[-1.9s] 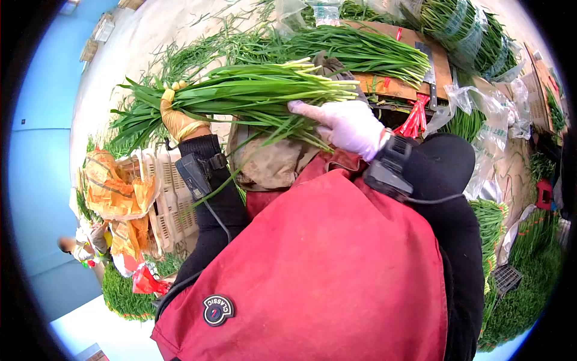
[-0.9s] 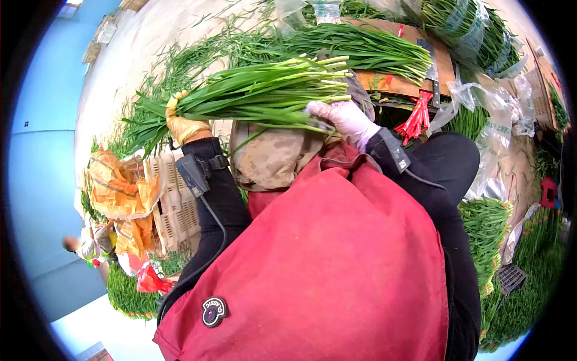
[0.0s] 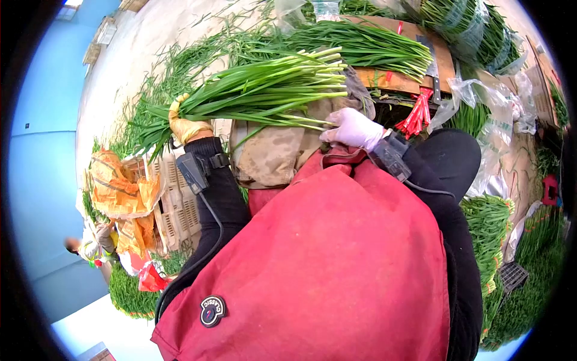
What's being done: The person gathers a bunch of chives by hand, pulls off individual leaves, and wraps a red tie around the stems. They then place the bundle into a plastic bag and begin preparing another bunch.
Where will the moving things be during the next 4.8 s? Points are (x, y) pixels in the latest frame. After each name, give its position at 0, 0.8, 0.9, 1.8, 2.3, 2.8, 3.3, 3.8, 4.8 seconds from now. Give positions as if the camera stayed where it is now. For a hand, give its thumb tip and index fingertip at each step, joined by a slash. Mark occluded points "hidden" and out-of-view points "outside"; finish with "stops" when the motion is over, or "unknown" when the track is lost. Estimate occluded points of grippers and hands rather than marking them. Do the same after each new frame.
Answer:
right hand: (323, 139)/(331, 135) (331, 111)/(330, 111) (363, 115)/(364, 119) (329, 108)/(316, 95) (312, 91)/(308, 83) (317, 87)/(305, 86) (322, 91)/(311, 98) (382, 133)/(385, 138) (404, 103)/(396, 100)

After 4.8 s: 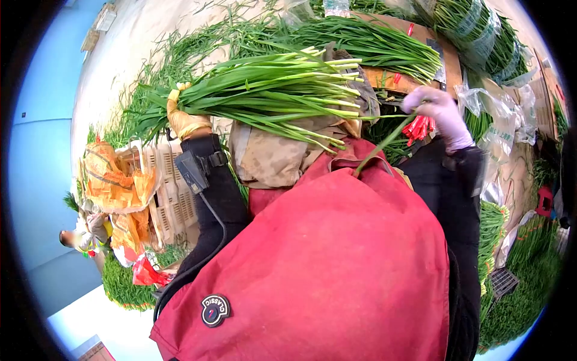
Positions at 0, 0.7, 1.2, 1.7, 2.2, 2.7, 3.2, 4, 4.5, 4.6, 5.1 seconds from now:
bunch of green chives: (248, 90) (249, 90) (249, 89) (248, 91) (251, 90) (242, 95) (242, 95) (240, 95) (231, 96) (230, 96) (227, 101)
single chive stalk: hidden hidden hidden hidden (363, 113) (385, 71) (373, 78) hidden hidden hidden hidden
left hand: (174, 92)/(177, 87) (173, 90)/(175, 86) (173, 92)/(174, 88) (170, 95)/(172, 91) (171, 95)/(174, 91) (160, 106)/(164, 97) (160, 104)/(164, 94) (162, 102)/(165, 98) (157, 108)/(153, 91) (156, 110)/(151, 91) (152, 122)/(144, 99)
right hand: (416, 111)/(409, 107) (336, 93)/(336, 86) (374, 97)/(373, 90) (412, 143)/(411, 142) (393, 128)/(383, 121) (409, 105)/(401, 105) (415, 106)/(405, 98) (411, 62)/(411, 47) (334, 97)/(336, 98) (349, 94)/(351, 98) (334, 111)/(334, 106)

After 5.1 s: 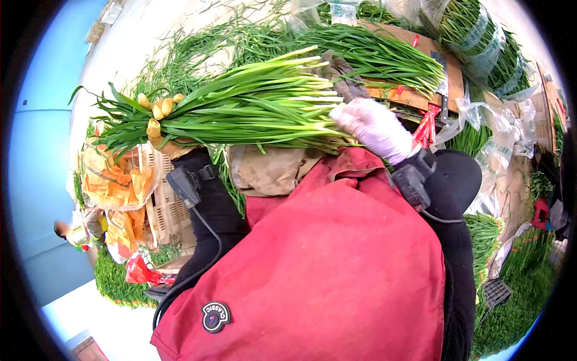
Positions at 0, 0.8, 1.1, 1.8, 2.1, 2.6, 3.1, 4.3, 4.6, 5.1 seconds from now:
left hand: (153, 125)/(146, 100) (154, 131)/(144, 105) (153, 131)/(145, 109) (153, 136)/(145, 116) (152, 136)/(149, 123) (152, 135)/(150, 125) (151, 136)/(150, 126) (153, 139)/(140, 109) (153, 136)/(145, 117) (152, 137)/(146, 124)
right hand: (338, 123)/(338, 117) (316, 135)/(315, 126) (334, 134)/(335, 132) (325, 123)/(327, 123) (370, 136)/(373, 136) (342, 115)/(345, 114) (339, 115)/(339, 114) (353, 116)/(356, 117) (336, 121)/(336, 115) (325, 113)/(319, 110)

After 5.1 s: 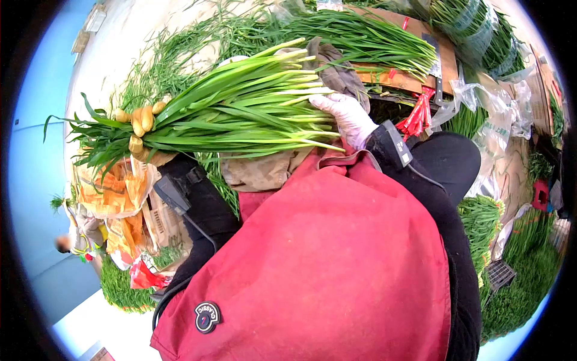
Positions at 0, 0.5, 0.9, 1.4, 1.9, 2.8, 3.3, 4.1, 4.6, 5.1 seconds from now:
bunch of green chives: (216, 110) (214, 111) (216, 114) (216, 113) (196, 94) (282, 176) (283, 157) (310, 149) (314, 145) (295, 152)
left hand: (136, 141)/(130, 129) (137, 142)/(130, 126) (137, 144)/(122, 117) (137, 140)/(126, 118) (106, 107)/(98, 75) (253, 244)/(272, 241) (222, 126)/(238, 93) (311, 126)/(331, 101) (318, 139)/(328, 117) (314, 129)/(316, 106)
right hand: (314, 101)/(308, 98) (356, 103)/(354, 103) (306, 133)/(319, 133) (370, 131)/(373, 131) (369, 118)/(363, 115) (382, 90)/(341, 84) (368, 73)/(329, 66) (383, 94)/(342, 58) (415, 89)/(372, 76) (353, 111)/(336, 89)

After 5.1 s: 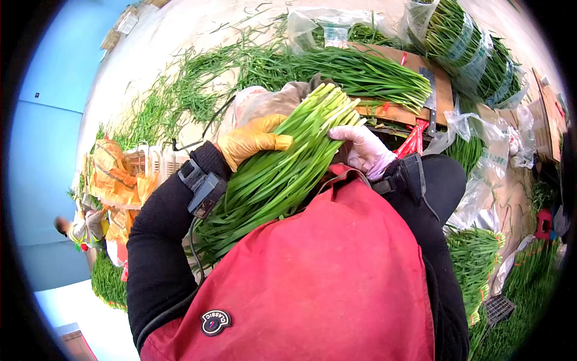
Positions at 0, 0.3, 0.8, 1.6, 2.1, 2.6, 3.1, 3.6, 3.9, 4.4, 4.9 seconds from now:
bunch of green chives: (281, 162) (256, 155) (291, 164) (292, 170) (295, 170) (297, 167) (294, 169) (292, 165) (292, 162) (293, 160) (294, 157)
left hand: (294, 142)/(303, 128) (275, 125)/(293, 112) (289, 145)/(311, 142) (304, 165)/(316, 148) (308, 168)/(319, 148) (306, 168)/(318, 149) (306, 166)/(317, 148) (297, 159)/(311, 144) (302, 169)/(313, 132) (290, 156)/(303, 139) (288, 152)/(302, 136)
right hand: (332, 132)/(321, 114) (306, 126)/(290, 105) (336, 139)/(330, 116) (340, 137)/(333, 133) (343, 144)/(339, 141) (373, 123)/(368, 120) (364, 146)/(354, 143) (359, 160)/(358, 155) (320, 153)/(321, 155) (427, 144)/(426, 142) (330, 141)/(340, 138)

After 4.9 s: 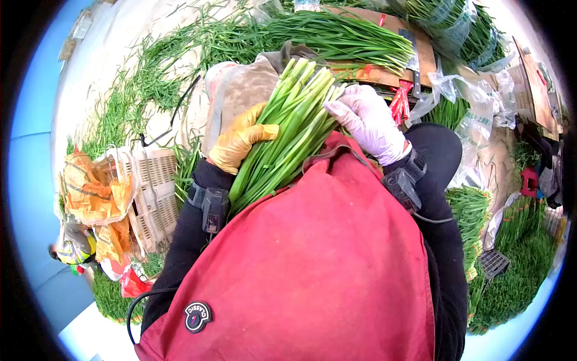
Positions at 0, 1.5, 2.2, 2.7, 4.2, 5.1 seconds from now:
bunch of green chives: (284, 134) (278, 131) (281, 130) (281, 129) (273, 126) (286, 127)
left hand: (277, 129)/(288, 108) (268, 126)/(282, 106) (267, 124)/(282, 106) (267, 124)/(283, 105) (256, 112)/(272, 93) (266, 123)/(283, 120)
right hand: (327, 111)/(334, 107) (313, 112)/(309, 92) (417, 58)/(416, 53) (474, 98)/(473, 94) (324, 109)/(306, 87) (344, 111)/(331, 78)

